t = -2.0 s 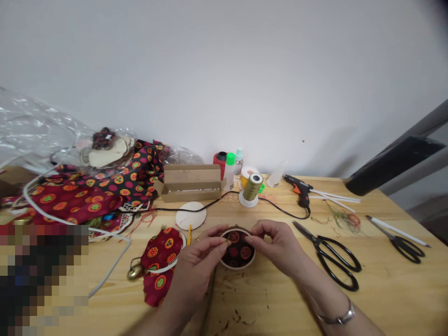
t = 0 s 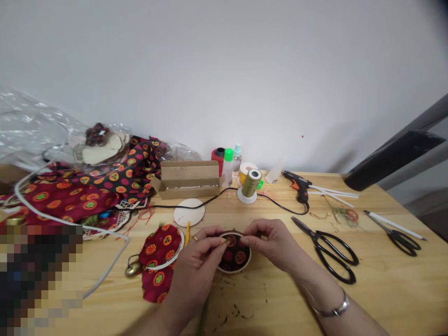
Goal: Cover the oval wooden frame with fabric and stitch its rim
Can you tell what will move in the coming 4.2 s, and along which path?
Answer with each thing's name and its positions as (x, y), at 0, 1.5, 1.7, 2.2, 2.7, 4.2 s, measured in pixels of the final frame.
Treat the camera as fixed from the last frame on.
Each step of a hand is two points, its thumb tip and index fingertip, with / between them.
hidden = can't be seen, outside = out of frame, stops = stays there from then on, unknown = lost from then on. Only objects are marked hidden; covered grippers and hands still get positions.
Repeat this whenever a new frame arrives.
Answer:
bundle of olive-green threads: (204, 313) (206, 302) (205, 305) (207, 301) (207, 300) (205, 314)
right hand: (241, 239)/(243, 241) (246, 231)/(244, 233) (244, 236)/(245, 233) (245, 233)/(247, 239) stops

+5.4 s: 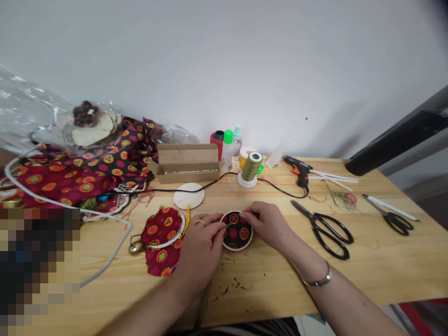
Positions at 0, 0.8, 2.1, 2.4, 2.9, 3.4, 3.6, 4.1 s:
bundle of olive-green threads: (204, 301) (201, 307) (201, 308) (202, 309) (203, 304) (202, 306) (201, 305) (200, 315)
right hand: (242, 214)/(241, 220) (242, 214)/(241, 219) (240, 253)/(230, 205) (240, 253)/(230, 205) (241, 256)/(230, 204) (241, 257)/(230, 204) (241, 260)/(230, 204) (236, 230)/(228, 220)

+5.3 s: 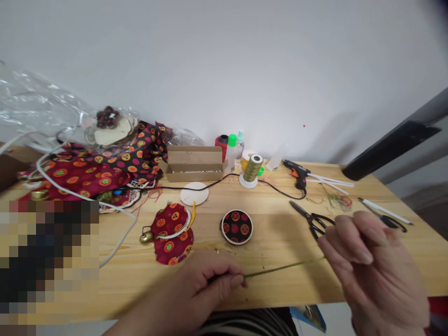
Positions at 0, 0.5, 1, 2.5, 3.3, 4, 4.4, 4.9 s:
bundle of olive-green threads: (277, 269) (264, 269) (246, 267) (241, 266) (248, 265) (245, 265) (251, 265) (253, 265)
left hand: (237, 278)/(242, 288) (207, 270)/(201, 288) unknown
right hand: (366, 219)/(375, 250) (367, 219)/(369, 239) (291, 232)/(283, 226) (251, 241)/(246, 239) (270, 234)/(268, 240) (274, 242)/(264, 230) (279, 218)/(275, 223) (280, 215)/(288, 225)

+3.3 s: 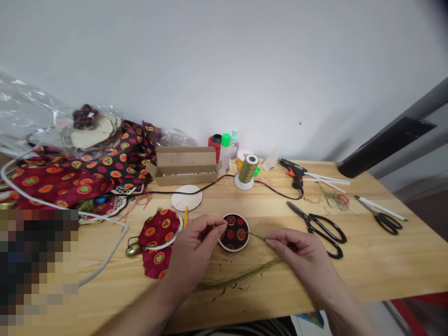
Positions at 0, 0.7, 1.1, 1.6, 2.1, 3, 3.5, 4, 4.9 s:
thin wooden hoop frame: (234, 232) (234, 232) (234, 232) (234, 232) (234, 232) (232, 232) (233, 231) (231, 230) (223, 227)
black patterned fabric-covered disc: (234, 232) (234, 232) (234, 232) (234, 232) (234, 232) (232, 232) (233, 232) (231, 229) (226, 225)
bundle of olive-green threads: (245, 274) (241, 274) (248, 273) (250, 272) (236, 276) stops
left hand: (224, 226)/(226, 224) (211, 219)/(201, 246) (202, 213)/(210, 209) (205, 214)/(212, 210) (203, 213)/(203, 202) (212, 218)/(207, 203) (220, 226)/(217, 207) (229, 236)/(223, 206) (226, 238)/(219, 212)
right hand: (267, 240)/(265, 246) (272, 248)/(261, 235) (277, 221)/(273, 227) (277, 218)/(285, 228) (263, 216)/(261, 189) (236, 256)/(233, 205) (237, 249)/(233, 205) (235, 238)/(232, 205) (230, 240)/(208, 224)

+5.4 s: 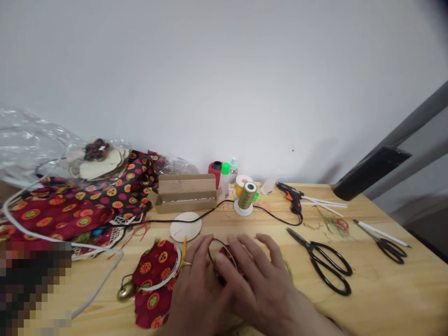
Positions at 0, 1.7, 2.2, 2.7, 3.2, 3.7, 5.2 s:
thin wooden hoop frame: (223, 260) (223, 260) (223, 257) (221, 258) (221, 257) (221, 258) (241, 304)
translucent glue squeeze bottle: (270, 183) (270, 183) (269, 181) (275, 178) (282, 175) (295, 213) (270, 249)
left hand: (228, 272)/(215, 241) (226, 271)/(209, 236) (226, 269)/(209, 235) (226, 268)/(208, 232) (226, 269)/(208, 233) (226, 267)/(209, 231) (238, 334)/(245, 268)
right hand: (231, 281)/(220, 257) (265, 195)/(270, 190) (265, 188)/(269, 187) unknown

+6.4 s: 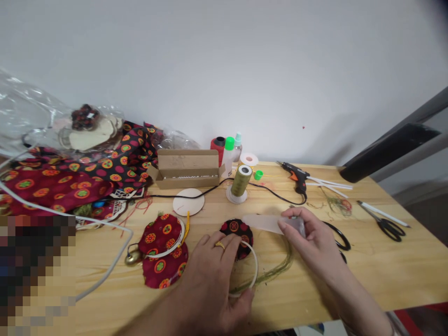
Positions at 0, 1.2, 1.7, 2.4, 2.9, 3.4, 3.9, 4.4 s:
thin wooden hoop frame: (239, 268) (240, 267) (238, 266) (251, 303) (227, 252) (222, 241) stops
translucent glue squeeze bottle: (274, 224) (282, 231) (280, 226) (261, 224) (292, 223) (286, 242) (286, 236) (281, 254)
left hand: (242, 286)/(242, 241) (243, 284)/(241, 240) (240, 289)/(240, 239) (249, 334)/(263, 269) (230, 271)/(228, 226) (225, 248)/(220, 215) stops
right hand: (281, 223)/(284, 219) (288, 229)/(290, 225) (291, 222)/(291, 221) (269, 226)/(271, 220) (308, 221)/(301, 220) (296, 236)/(298, 234) (297, 233)/(297, 230) (291, 251)/(291, 246)

